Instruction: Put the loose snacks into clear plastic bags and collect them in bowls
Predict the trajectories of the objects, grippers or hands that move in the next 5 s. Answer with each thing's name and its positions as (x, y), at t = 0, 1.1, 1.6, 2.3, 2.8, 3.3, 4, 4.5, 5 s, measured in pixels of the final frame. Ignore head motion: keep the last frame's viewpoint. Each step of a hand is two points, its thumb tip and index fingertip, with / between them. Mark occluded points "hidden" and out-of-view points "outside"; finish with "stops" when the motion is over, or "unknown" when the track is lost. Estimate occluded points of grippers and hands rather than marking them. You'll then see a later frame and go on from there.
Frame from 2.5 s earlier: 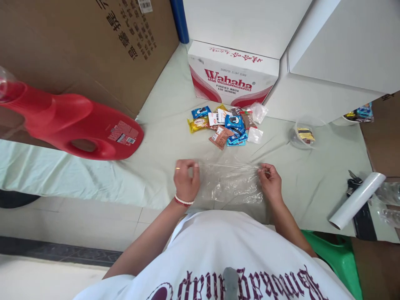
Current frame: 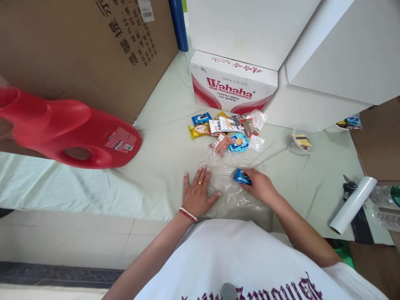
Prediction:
clear plastic wrap sheet: (233, 188) (230, 191) (229, 186) (228, 177) (226, 175) (225, 175) stops
dark blue snack packets: (242, 177) (228, 179) (225, 179) (225, 179) (225, 179) (225, 179) (228, 177) (223, 176) (221, 175)
left hand: (219, 192)/(211, 170) (206, 189)/(200, 171) (196, 207)/(208, 193) (203, 175)/(203, 182) (205, 169)/(200, 163) (206, 168)/(204, 170) (223, 183)/(229, 176) (214, 183)/(221, 177) (202, 169)/(205, 169)
right hand: (243, 184)/(240, 174) (232, 187)/(230, 173) (253, 209)/(247, 207) (253, 177)/(255, 184) (225, 163)/(226, 152) (226, 162)/(228, 162) (225, 166)/(224, 167) (229, 182)/(218, 177) (226, 190)/(214, 186)

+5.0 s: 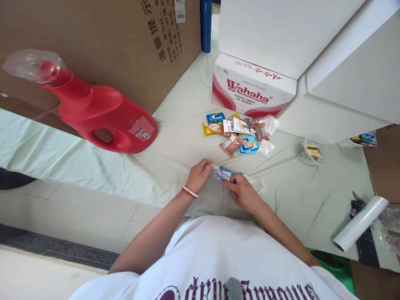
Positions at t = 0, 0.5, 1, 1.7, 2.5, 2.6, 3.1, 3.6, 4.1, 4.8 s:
clear plastic wrap sheet: (230, 176) (234, 177) (235, 180) (245, 178) (317, 159) (314, 161) (320, 162) (318, 159) (325, 162) (325, 162)
dark blue snack packets: (227, 175) (234, 177) (235, 180) (244, 178) (316, 159) (313, 161) (320, 162) (318, 159) (325, 162) (325, 162)
clear plastic wrap sheet: (266, 148) (266, 148) (266, 148) (266, 148) (266, 148) (266, 148) (266, 148) (266, 148) (272, 149) (255, 185)
left hand: (211, 166)/(214, 166) (229, 176)/(233, 175) (234, 181)/(227, 176) (239, 186)/(237, 181) (203, 191)/(203, 189) (203, 190)/(203, 189) (202, 191)/(203, 189) (197, 189)/(198, 185) (194, 191)/(200, 191) (238, 184)/(234, 186)
right hand: (232, 190)/(221, 184) (245, 183)/(240, 180) (246, 182)/(243, 181) (249, 181)/(247, 174) (318, 152)/(319, 154) (316, 154)/(315, 155) (335, 154)/(332, 152) (325, 152)/(321, 151) (269, 152)/(268, 153) (257, 184)/(259, 188)

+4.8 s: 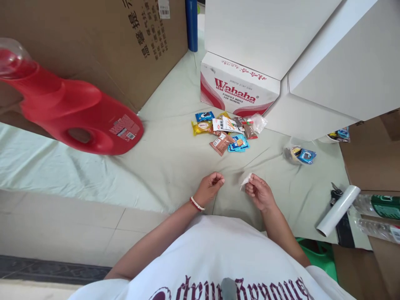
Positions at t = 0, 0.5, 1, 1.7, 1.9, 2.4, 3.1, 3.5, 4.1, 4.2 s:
clear plastic wrap sheet: (245, 180) (234, 181) (232, 179) (222, 169) (225, 175) (230, 185) stops
left hand: (228, 181)/(224, 183) (227, 177)/(225, 182) (229, 182)/(228, 187) (217, 169)/(213, 172) (226, 176)/(221, 178) (230, 185)/(226, 187) stops
right hand: (246, 179)/(249, 183) (236, 185)/(235, 189) (234, 183)/(234, 182) (246, 187)/(245, 188) (242, 193)/(242, 189) (231, 186)/(231, 190) (236, 186)/(236, 190) (233, 189)/(233, 193) (234, 185)/(236, 189) (234, 186)/(235, 190)

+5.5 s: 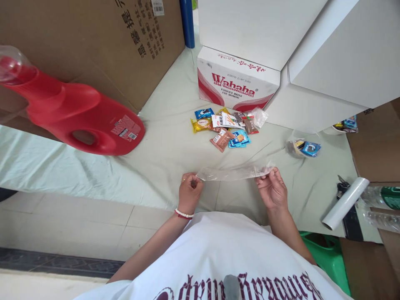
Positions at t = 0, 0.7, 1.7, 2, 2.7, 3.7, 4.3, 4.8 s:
clear plastic wrap sheet: (234, 173) (236, 171) (230, 172) (233, 177) (252, 168) (225, 177) (224, 184) (224, 175)
left hand: (201, 181)/(199, 183) (247, 177)/(243, 180) (243, 189)/(245, 194) (240, 186)/(246, 178) (229, 186)/(235, 191) (219, 170)/(218, 174) (212, 174)/(206, 184) (193, 173)/(190, 179)
right hand: (269, 171)/(269, 173) (258, 178)/(255, 179) (251, 179)/(250, 171) (249, 178)/(247, 176) (280, 176)/(280, 174) (244, 171)/(241, 173) (239, 173)/(237, 175) (255, 167)/(254, 171)

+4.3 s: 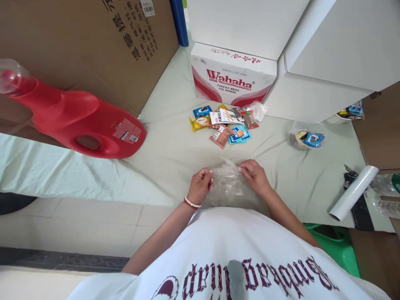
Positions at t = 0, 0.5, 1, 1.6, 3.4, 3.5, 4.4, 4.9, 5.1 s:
clear plastic wrap sheet: (226, 179) (226, 171) (235, 169) (238, 167) (246, 176) (246, 176) (249, 177) (248, 180) (248, 185)
light blue snack packets: (239, 134) (239, 134) (239, 134) (239, 134) (241, 139) (245, 138) (272, 133) (260, 151) (242, 172)
left hand: (214, 170)/(208, 181) (194, 171)/(192, 177) (225, 169)/(225, 151) (210, 145)/(209, 152) (219, 187)/(232, 180) (219, 187)/(232, 179) (224, 182)/(227, 180) (224, 189)/(225, 179) (225, 197)/(229, 174)
right hand: (240, 168)/(239, 170) (256, 161)/(256, 165) (257, 160)/(256, 164) (268, 156)/(267, 159) (241, 143)/(241, 135) unknown

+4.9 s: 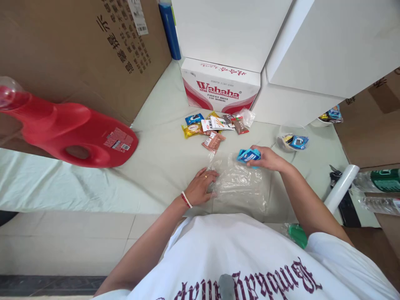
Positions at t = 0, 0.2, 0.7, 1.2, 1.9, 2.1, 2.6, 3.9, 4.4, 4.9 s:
clear plastic wrap sheet: (239, 183) (240, 188) (234, 186) (232, 183) (230, 176) (230, 175) (229, 178) (237, 180) (228, 173) (265, 173)
light blue snack packets: (249, 155) (233, 176) (230, 182) (233, 181) (233, 181) (233, 181) (228, 181) (237, 179) (228, 173) (265, 173)
left hand: (217, 194)/(218, 184) (217, 202)/(221, 179) (214, 193)/(216, 177) (207, 206)/(210, 201) (203, 173)/(198, 167) (206, 180)/(214, 172) (217, 179)/(224, 175) (234, 180)/(234, 178) (229, 178)/(228, 165) (228, 195)/(233, 180)
right hand: (247, 164)/(251, 158) (235, 184)/(235, 178) (233, 186)/(227, 171) (255, 207)/(251, 209) (246, 162)/(244, 158) (235, 161)/(235, 150) (236, 181)/(229, 183) (249, 181)/(250, 179) (235, 175)/(233, 175) (272, 174)/(272, 173)

